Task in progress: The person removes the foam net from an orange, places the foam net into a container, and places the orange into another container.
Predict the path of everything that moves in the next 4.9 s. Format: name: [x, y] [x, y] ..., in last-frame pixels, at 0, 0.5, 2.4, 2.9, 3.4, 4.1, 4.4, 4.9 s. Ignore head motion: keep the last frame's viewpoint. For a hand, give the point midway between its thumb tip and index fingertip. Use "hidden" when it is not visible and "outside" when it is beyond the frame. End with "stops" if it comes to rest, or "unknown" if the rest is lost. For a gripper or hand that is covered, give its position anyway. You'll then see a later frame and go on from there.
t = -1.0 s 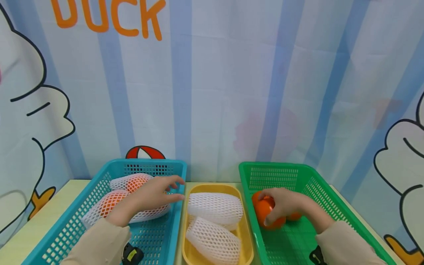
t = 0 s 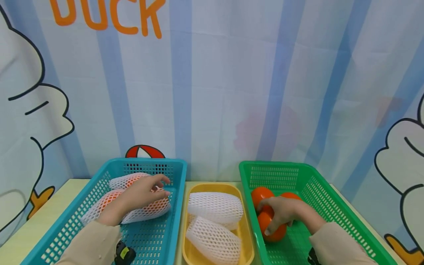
white foam net: [148, 207] [148, 207] [148, 207] [148, 207] [149, 204] [155, 202] stops
left hand: [174, 184] [167, 182] [160, 186] [162, 190] [163, 191] [167, 195] stops
right hand: [258, 215] [261, 208] [342, 217] [340, 218] unknown

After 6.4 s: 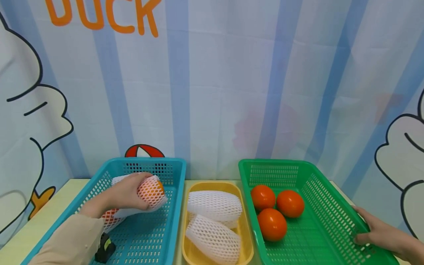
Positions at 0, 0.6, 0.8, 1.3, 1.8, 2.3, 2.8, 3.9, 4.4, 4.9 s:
orange: [150, 191] [153, 189] [153, 188] [153, 186] [155, 184] [158, 183] [162, 183] [169, 183] [173, 185] [181, 185]
white foam net: [145, 195] [147, 192] [147, 191] [147, 189] [149, 186] [153, 185] [156, 185] [164, 185] [169, 186] [175, 186]
left hand: [157, 186] [159, 183] [159, 183] [159, 181] [161, 179] [165, 178] [169, 177] [175, 179] [180, 179] [186, 180]

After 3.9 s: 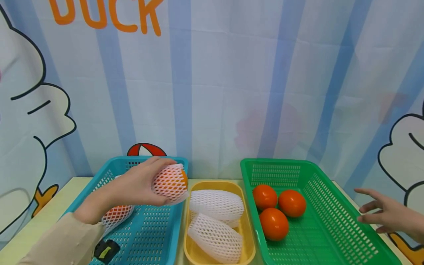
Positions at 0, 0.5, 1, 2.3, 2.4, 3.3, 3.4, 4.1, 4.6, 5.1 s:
orange: [171, 182] [175, 183] [183, 184] [197, 187] [199, 188] [208, 188] [209, 188] [221, 186] [227, 184] [227, 181]
white foam net: [166, 184] [171, 185] [177, 185] [193, 188] [194, 188] [203, 188] [205, 188] [216, 186] [223, 185] [222, 182]
left hand: [178, 178] [182, 178] [188, 179] [201, 182] [202, 182] [210, 182] [211, 182] [222, 180] [227, 179] [227, 176]

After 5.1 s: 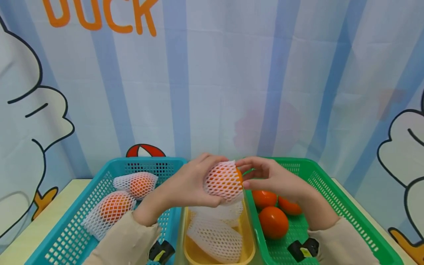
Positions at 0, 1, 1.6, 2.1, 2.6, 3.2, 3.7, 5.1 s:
orange: [225, 181] [233, 174] [238, 177] [249, 181] [259, 178] [276, 180] [297, 196] [314, 218]
white foam net: [221, 182] [228, 175] [226, 179] [221, 182] [212, 224] [212, 217] stops
left hand: [225, 176] [231, 169] [227, 173] [222, 176] [218, 221] [219, 209] [203, 193] [166, 189]
right hand: [235, 171] [231, 164] [235, 170] [243, 171] [256, 168] [269, 172] [285, 185] [297, 206]

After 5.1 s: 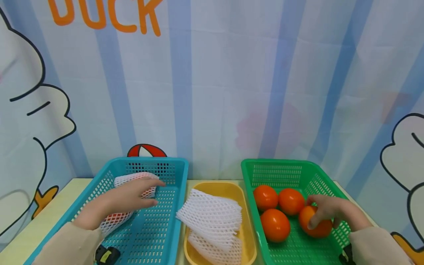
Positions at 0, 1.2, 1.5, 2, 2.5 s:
left hand: [167, 190] [136, 180] [130, 185] [127, 192] [125, 200]
right hand: [299, 209] [305, 201] [316, 194] [342, 201] [350, 213]

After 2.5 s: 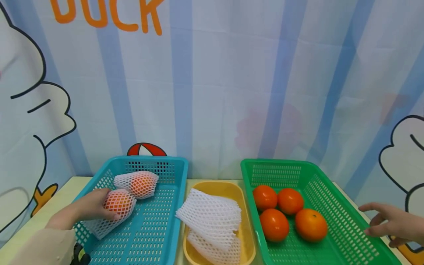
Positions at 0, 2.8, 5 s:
orange in white foam net: [115, 208] [114, 202] [129, 191]
left hand: [125, 199] [126, 193] [141, 183]

